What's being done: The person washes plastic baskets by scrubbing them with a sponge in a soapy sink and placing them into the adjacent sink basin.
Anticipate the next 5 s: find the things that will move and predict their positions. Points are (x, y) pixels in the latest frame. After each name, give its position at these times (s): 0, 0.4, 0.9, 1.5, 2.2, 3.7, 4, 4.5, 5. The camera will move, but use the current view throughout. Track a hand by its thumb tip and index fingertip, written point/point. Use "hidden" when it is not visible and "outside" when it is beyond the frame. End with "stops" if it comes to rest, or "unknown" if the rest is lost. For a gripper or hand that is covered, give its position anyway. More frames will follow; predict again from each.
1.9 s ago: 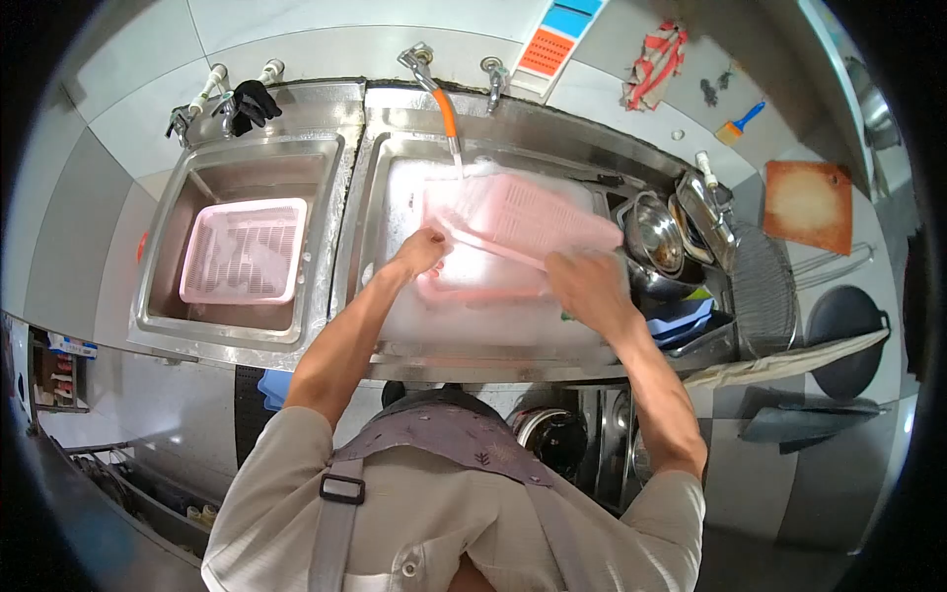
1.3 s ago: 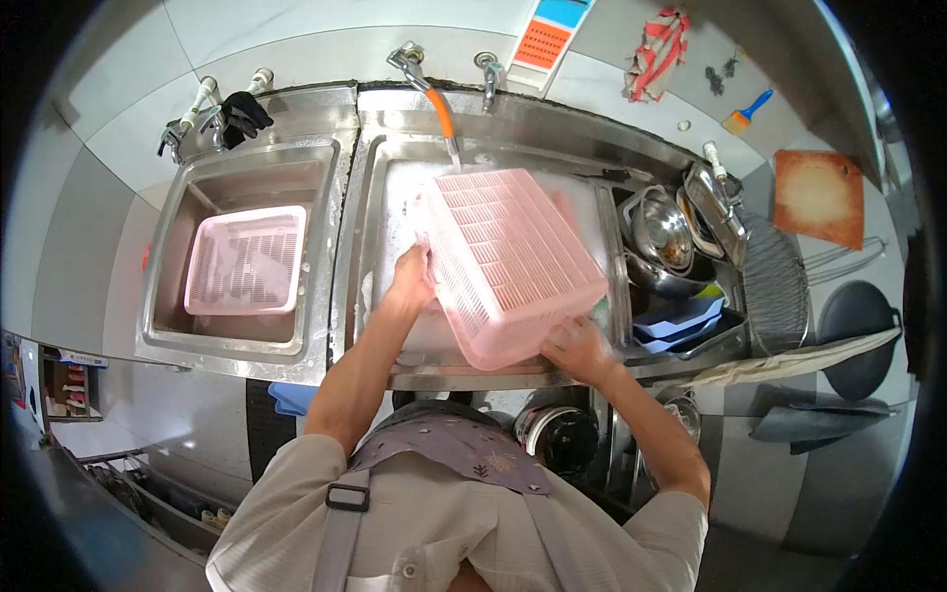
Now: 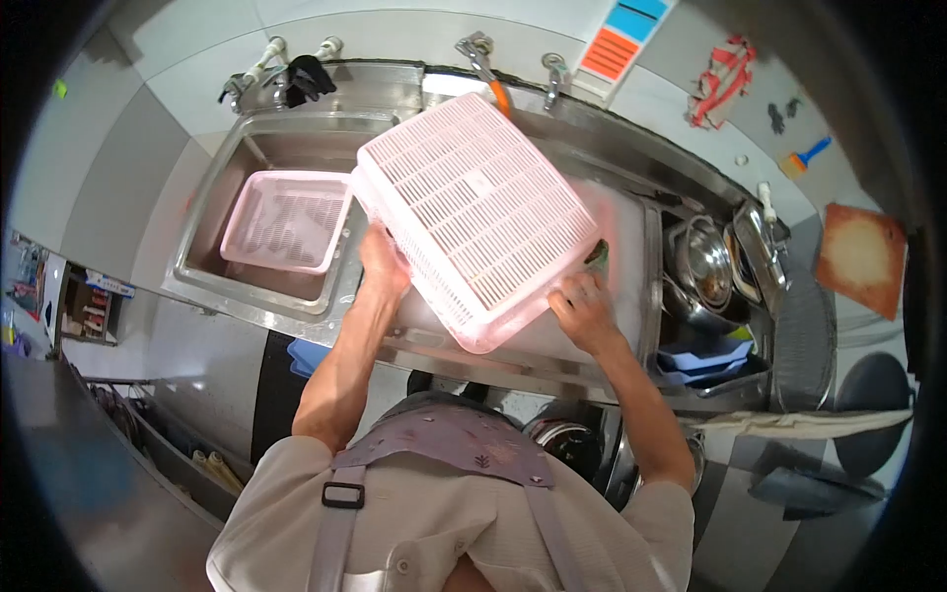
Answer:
pink plastic basket: (476, 218) (453, 212) (439, 210) (415, 157) (442, 185) (484, 168) (469, 164) (444, 179) (465, 175)
green scouring sponge: (596, 259) (583, 245) (570, 241) (497, 275) (544, 296) hidden (516, 261) (558, 266) (469, 249)
left hand: (385, 214)/(404, 197) (364, 216)/(384, 197) (343, 203)/(366, 189) (420, 259)/(424, 282) (416, 237)/(412, 227) (413, 221)/(410, 220) (396, 218)/(396, 213) (363, 238)/(359, 227) (404, 240)/(390, 223)
right hand: (559, 301)/(558, 299) (542, 290)/(543, 289) (532, 282)/(535, 283) (499, 232)/(500, 212) (531, 255)/(534, 242) (426, 262)/(428, 256) (525, 235)/(525, 231) (556, 260)/(573, 260) (456, 253)/(463, 231)

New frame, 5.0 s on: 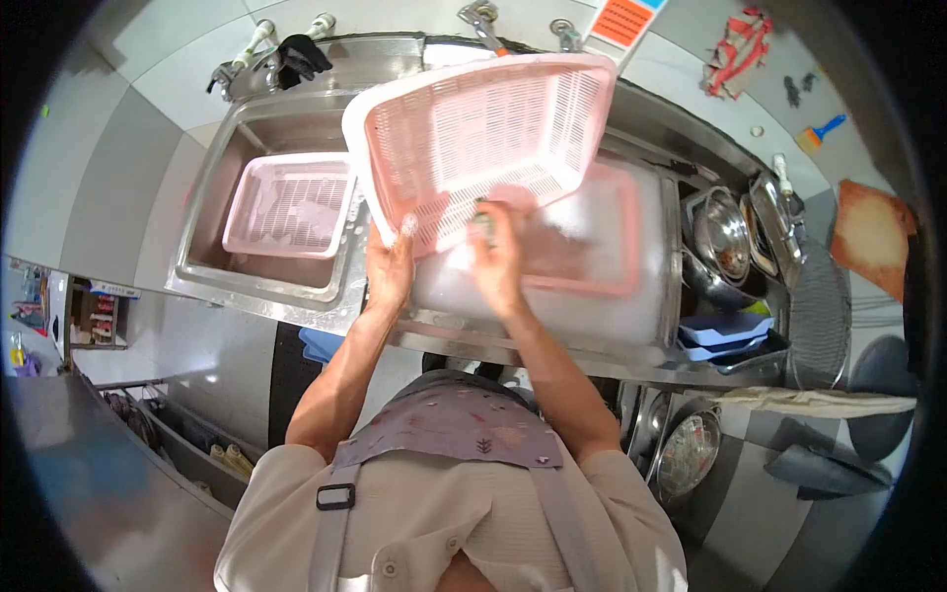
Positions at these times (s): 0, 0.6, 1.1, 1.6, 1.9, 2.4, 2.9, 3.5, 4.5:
pink plastic basket: (476, 148) (489, 165) (497, 166) (483, 172) (491, 170) (481, 133) (446, 129) (413, 138) (413, 170)
green scouring sponge: (482, 225) (556, 220) (486, 227) (543, 201) (551, 224) (560, 251) stops
left hand: (415, 220)/(397, 203) (417, 225)/(402, 206) (434, 242)/(416, 215) (396, 240)/(388, 224) (379, 229)/(376, 220) (364, 190)/(357, 175) (327, 189)/(330, 181) (298, 207)/(303, 200) (311, 242)/(314, 235)
right hand: (470, 231)/(477, 207) (562, 224)/(555, 208) (458, 262)/(451, 242) (557, 234)/(552, 221) (572, 264)/(567, 252) (589, 177)/(587, 172) (553, 166)/(547, 162) (514, 162)/(513, 156) (460, 189)/(455, 163)

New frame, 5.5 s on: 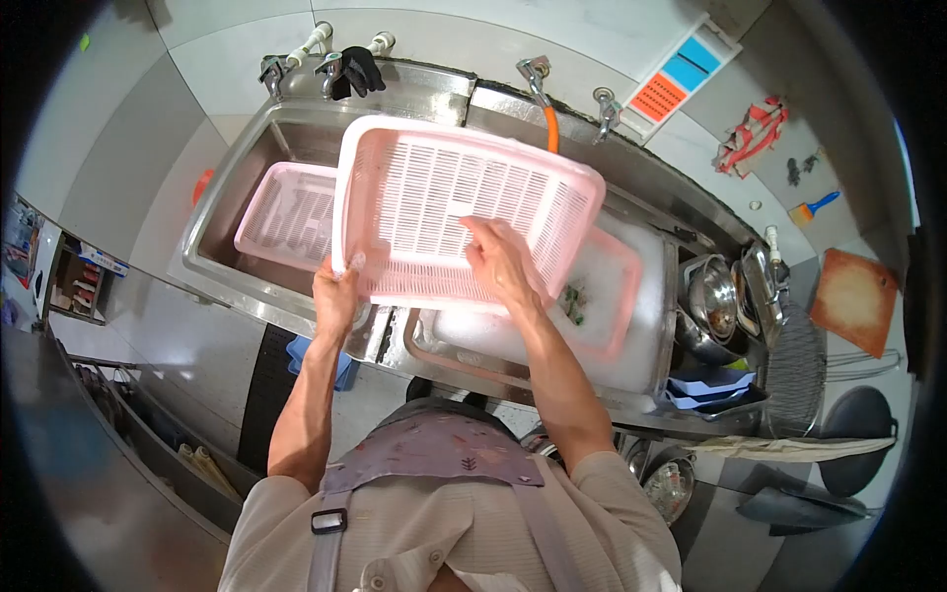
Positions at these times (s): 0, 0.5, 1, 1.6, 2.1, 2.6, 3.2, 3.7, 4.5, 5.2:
pink plastic basket: (463, 212) (435, 223) (340, 243) (263, 221) (470, 171) stops
pink plastic basket: (582, 293) (582, 293) (582, 293) (582, 293) (582, 293) (562, 271) (570, 269) (573, 266) (564, 271) (585, 273)
green scouring sponge: (571, 303) (571, 303) (571, 303) (571, 303) (571, 303) (571, 303) (571, 303) (571, 303) (537, 314) (575, 250)
left hand: (359, 260)/(360, 251) (344, 272)/(347, 261) (389, 285)/(406, 282) (304, 240)/(319, 251) (413, 248)/(407, 230) (499, 197)/(503, 180) (559, 55)/(541, 59) (522, 82)/(518, 71) (487, 253)/(477, 237) (516, 259)/(499, 236)
right hand: (474, 244)/(468, 224) (538, 273)/(546, 253) (484, 286)/(481, 252) (358, 256)/(371, 232) (520, 298)/(522, 286) (616, 318)/(631, 312) (620, 311)/(631, 303) (608, 300)/(625, 278) (541, 287)/(540, 277) (592, 242)/(593, 238)

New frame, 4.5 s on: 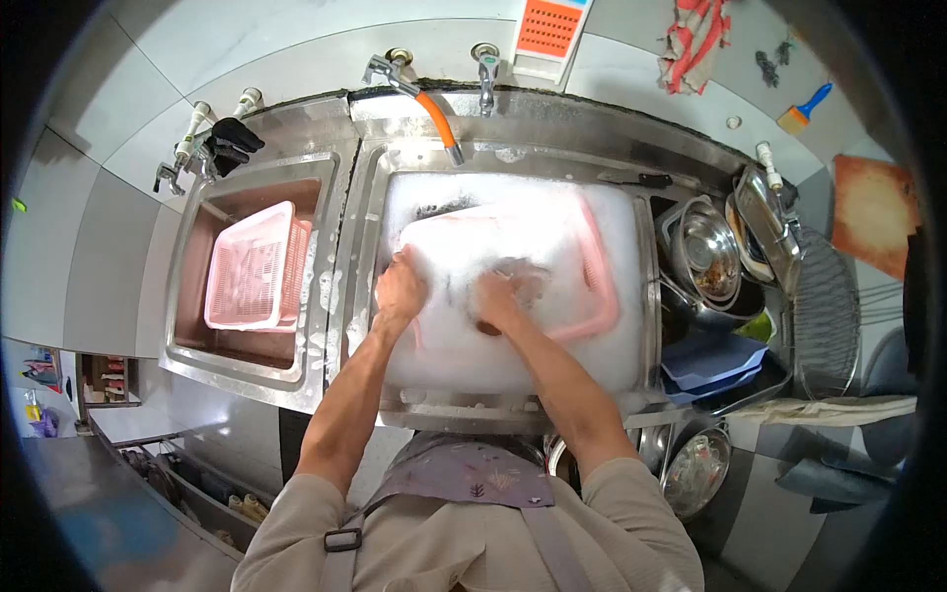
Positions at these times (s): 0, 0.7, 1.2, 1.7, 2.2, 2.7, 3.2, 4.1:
pink plastic basket: (491, 277) (503, 282) (527, 273) (510, 274) (511, 270) (510, 275) (496, 275) (487, 279)
green scouring sponge: (490, 323) (515, 240) (460, 231) (528, 234) (453, 279) (433, 259) (516, 306) (495, 247)
left hand: (411, 276)/(398, 260) (433, 279)/(410, 257) (446, 272)/(424, 252) (432, 272)/(414, 248) (420, 264)/(404, 245) (421, 270)/(403, 250) (403, 267)/(389, 245) (395, 277)/(379, 257)
right hand: (488, 291)/(486, 279) (534, 225)/(536, 218) (457, 248)/(483, 220) (535, 243)/(526, 232) (488, 297)/(481, 284) (443, 258)/(456, 242) (540, 300)/(529, 290) (536, 256)/(538, 243)

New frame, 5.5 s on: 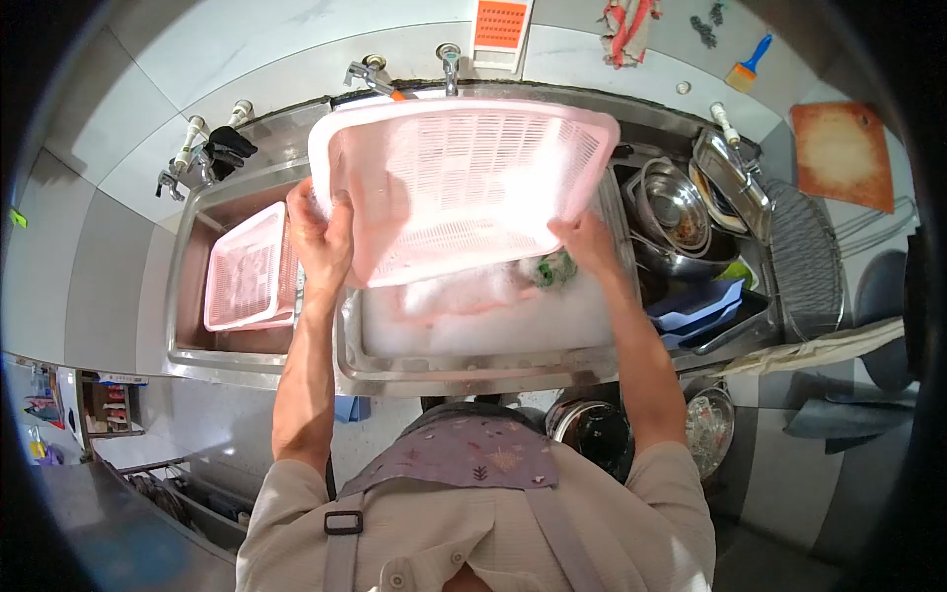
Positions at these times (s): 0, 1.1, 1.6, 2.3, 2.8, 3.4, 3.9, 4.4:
pink plastic basket: (462, 186) (483, 219) (482, 248) (493, 178) (473, 174) (476, 254) (466, 247) (467, 244)
left hand: (342, 193)/(321, 177) (390, 240)/(375, 234) (401, 250)/(389, 249) (416, 230)/(405, 240) (345, 213)/(370, 209) (380, 288)/(370, 262) (363, 270)/(363, 252) (364, 275)/(362, 256)
right hand: (555, 228)/(567, 211) (581, 205)/(595, 204) (565, 227)/(576, 223) (608, 156)/(614, 123) (625, 201)/(633, 190) (570, 252)/(565, 224) (546, 238)/(535, 234) (542, 197)/(533, 206)

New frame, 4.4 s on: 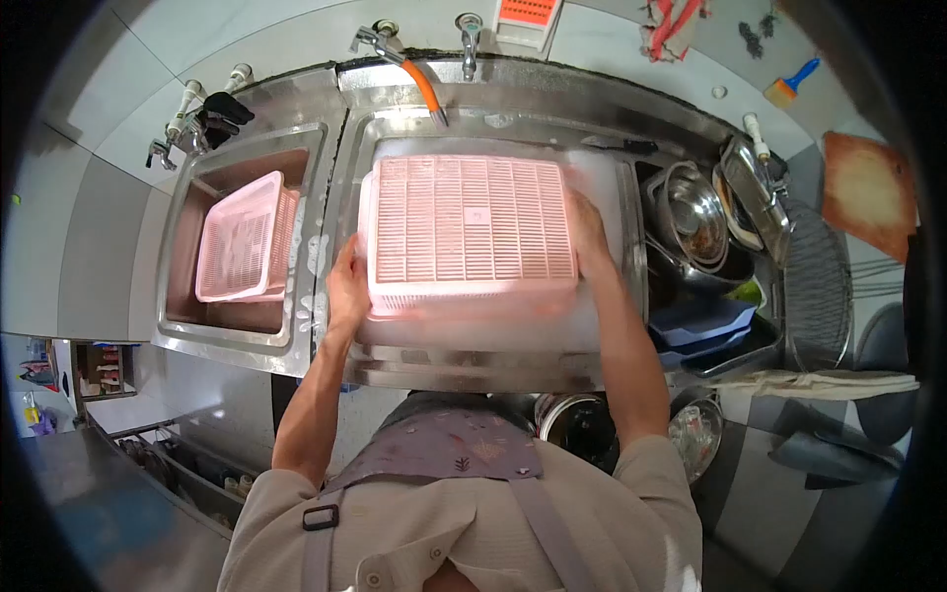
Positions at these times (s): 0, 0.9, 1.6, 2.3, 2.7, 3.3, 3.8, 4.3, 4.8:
pink plastic basket: (472, 234) (422, 217) (420, 220) (438, 225) (437, 231) (453, 187) (483, 174) (399, 183) (181, 284)
green scouring sponge: hidden (520, 216) (539, 242) (503, 210) (542, 256) (539, 290) (539, 290) (539, 290) hidden
left hand: (360, 257)/(358, 236) (321, 244)/(331, 245) (323, 250)/(333, 253) (339, 248)/(347, 250) (326, 252)/(337, 252) (315, 207)/(333, 207) (387, 204)/(389, 186) (410, 253)/(418, 242) (350, 268)/(354, 261)
right hand: (559, 192)/(547, 198) (518, 185)/(516, 185) (538, 236)/(548, 227) (406, 166)/(413, 139) (559, 182)/(550, 195) (594, 164)/(575, 155) (653, 108)/(635, 115) (573, 61)/(566, 73) (225, 237)/(212, 233)

